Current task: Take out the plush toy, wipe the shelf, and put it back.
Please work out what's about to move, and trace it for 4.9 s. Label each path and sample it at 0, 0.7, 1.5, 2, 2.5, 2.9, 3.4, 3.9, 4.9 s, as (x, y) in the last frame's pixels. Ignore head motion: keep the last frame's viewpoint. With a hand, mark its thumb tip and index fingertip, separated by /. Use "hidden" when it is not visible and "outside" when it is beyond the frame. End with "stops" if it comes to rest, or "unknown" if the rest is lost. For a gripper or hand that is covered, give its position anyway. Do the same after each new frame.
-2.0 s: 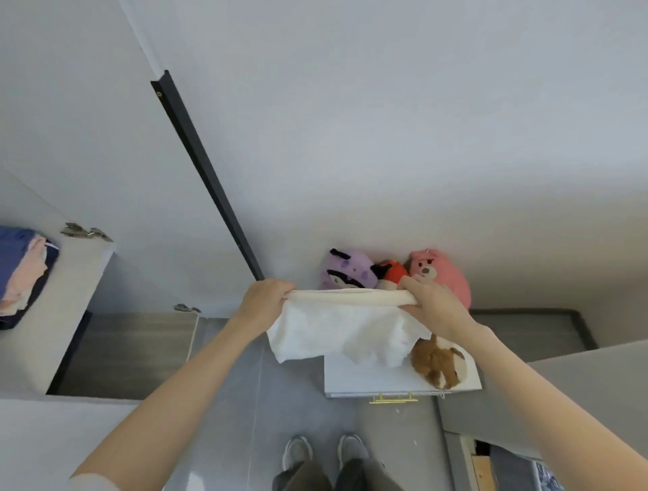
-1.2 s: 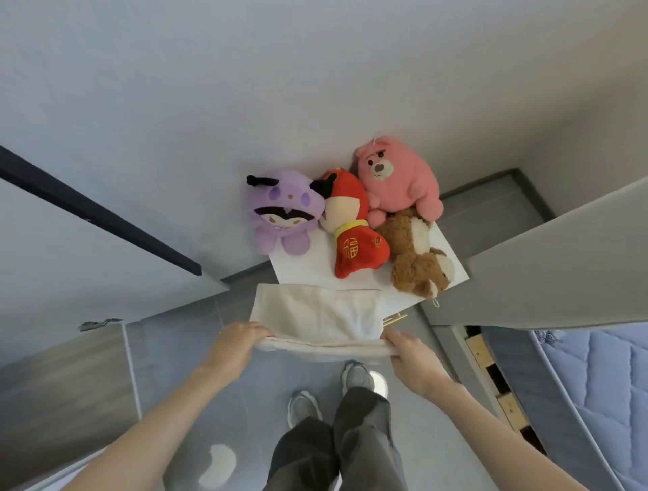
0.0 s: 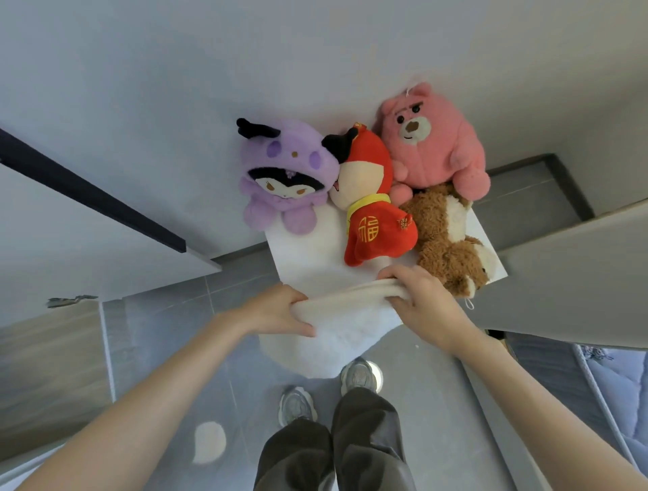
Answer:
white cloth: (332, 330) (309, 409) (340, 295) (358, 320) stops
red dog plush toy: (371, 200) (371, 200) (367, 195) (389, 190) (444, 184) (466, 194) (347, 183) (337, 135) (219, 222)
pink bear plush toy: (432, 144) (432, 144) (432, 144) (432, 144) (432, 144) (432, 144) (426, 140) (416, 158) (400, 132)
left hand: (316, 330)/(311, 321) (286, 323)/(268, 327) (348, 300)/(349, 277) (351, 296)/(349, 271) (381, 214)/(371, 233) (462, 186)/(420, 200) (372, 185)/(245, 170) (358, 154)/(248, 116) (272, 240)/(11, 190)
right hand: (389, 295)/(376, 281) (325, 370)/(330, 337) (366, 248)/(380, 200) (391, 194)/(411, 162) (454, 172)/(474, 136) (541, 227)/(527, 157) (458, 128)/(464, 98) (420, 156)/(441, 91) (463, 128)/outside

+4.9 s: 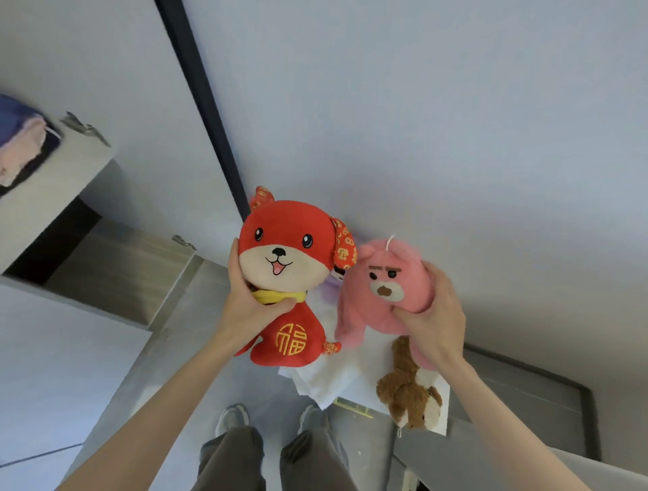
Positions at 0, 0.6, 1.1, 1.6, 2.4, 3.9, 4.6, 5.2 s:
red dog plush toy: (287, 283) (96, 305) (114, 289) (109, 275) (67, 258) (80, 269) stops
pink bear plush toy: (387, 292) (197, 275) (158, 263) (132, 249) (109, 237) stops
purple plush toy with black ears: (332, 286) (332, 286) (332, 286) (332, 286) (332, 286) (332, 286) (332, 286) (340, 270)
brown and white plush toy: (411, 387) (411, 387) (411, 387) (411, 387) (411, 387) (411, 387) (411, 387) (416, 360)
left hand: (298, 300)/(244, 239) (102, 311)/(32, 280) (118, 289)/(68, 284) (120, 270)/(80, 286) (84, 256)/(52, 271) (119, 249)/(113, 239) (184, 257)/(194, 235) (344, 277)/(349, 236)
right hand: (395, 309)/(420, 264) (180, 280)/(189, 235) (150, 260)/(152, 235) (129, 252)/(126, 234) (123, 243)/(119, 230) (152, 238)/(146, 235) (270, 304)/(274, 290) (428, 381)/(420, 356)

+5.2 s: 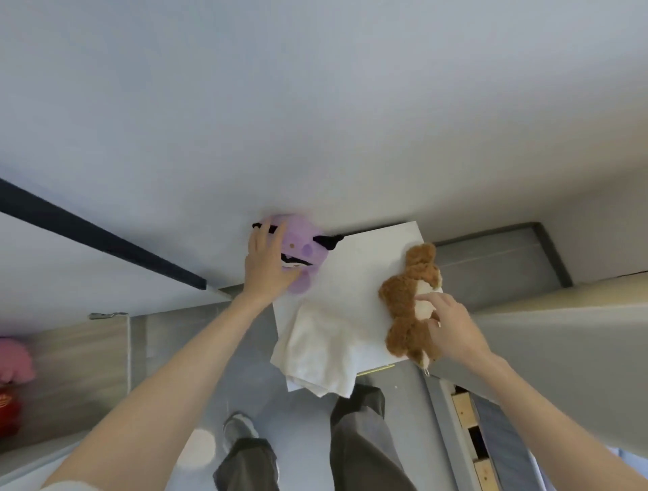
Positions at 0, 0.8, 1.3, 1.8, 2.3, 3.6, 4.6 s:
purple plush toy with black ears: (294, 251) (286, 255) (270, 260) (148, 385) (86, 434) (38, 394) (7, 402)
brown and white plush toy: (413, 304) (408, 298) (361, 266) (123, 373) outside (41, 356) (15, 355)
left hand: (302, 268)/(282, 222) (296, 255)/(307, 230) (285, 263)/(267, 226) (96, 418)/(33, 386) outside (21, 382)/outside (12, 398)/outside
right hand: (435, 321)/(416, 299) (409, 301)/(388, 292) (374, 274)/(375, 240) (191, 349)/(180, 297) (51, 394)/(62, 347) (44, 352)/(45, 334) (39, 357)/(27, 348)

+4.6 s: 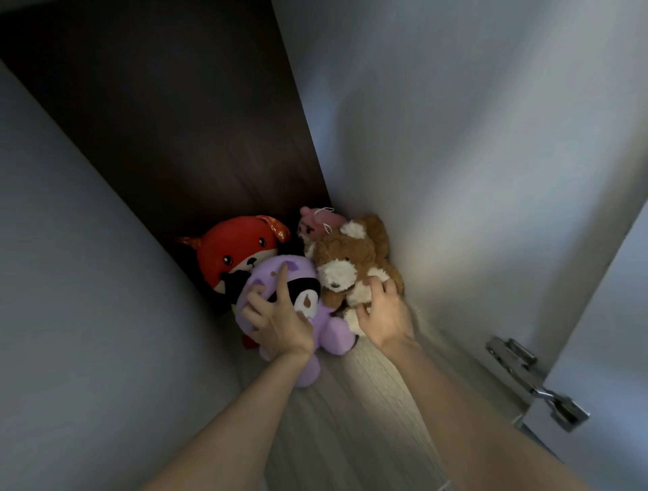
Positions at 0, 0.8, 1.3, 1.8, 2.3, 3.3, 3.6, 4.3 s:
purple plush toy with black ears: (289, 309) (228, 301) (228, 301) (228, 301) (228, 301) (228, 301) hidden hidden
brown and white plush toy: (358, 271) (355, 118) (355, 118) (355, 118) (355, 118) (355, 118) hidden hidden
left hand: (296, 312)/(281, 264) (389, 268)/(374, 207) unknown
right hand: (363, 302)/(368, 279) outside/(569, 321) unknown

